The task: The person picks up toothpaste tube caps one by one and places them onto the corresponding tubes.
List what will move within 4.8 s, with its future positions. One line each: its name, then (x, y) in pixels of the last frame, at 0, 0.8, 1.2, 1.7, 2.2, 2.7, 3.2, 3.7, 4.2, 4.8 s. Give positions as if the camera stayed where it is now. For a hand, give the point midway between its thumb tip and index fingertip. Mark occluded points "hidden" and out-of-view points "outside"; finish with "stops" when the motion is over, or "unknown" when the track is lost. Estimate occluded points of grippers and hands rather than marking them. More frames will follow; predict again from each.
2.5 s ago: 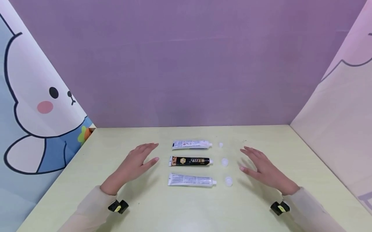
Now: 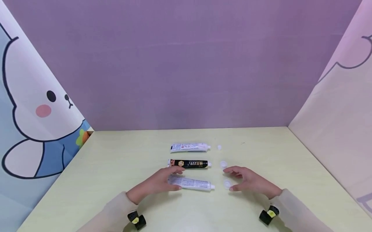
white toothpaste tube with fine print: (191, 184) (192, 184) (192, 184) (192, 184) (192, 184) (193, 183) (191, 179) (191, 178) (192, 177) (192, 170)
large white toothpaste cap: (227, 184) (227, 184) (227, 184) (227, 184) (228, 182) (228, 180) (228, 179) (227, 178) (226, 177) (224, 172)

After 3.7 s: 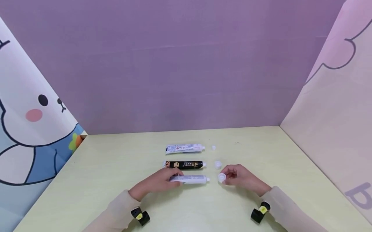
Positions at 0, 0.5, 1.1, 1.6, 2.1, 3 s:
white toothpaste tube with fine print: (187, 179) (187, 177) (187, 171) (188, 169) stops
large white toothpaste cap: (222, 178) (221, 176) (219, 171) (219, 167) stops
left hand: (181, 182) (182, 180) (181, 175) (182, 172) stops
right hand: (221, 181) (221, 179) (218, 174) (218, 170) (218, 167) (215, 168)

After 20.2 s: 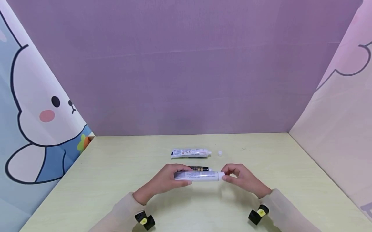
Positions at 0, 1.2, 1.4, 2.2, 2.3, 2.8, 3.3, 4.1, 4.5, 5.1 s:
right hand: (221, 177) (222, 175) (221, 173) (220, 178) (220, 178) (221, 178) (221, 177) (221, 176) (221, 174) (223, 170)

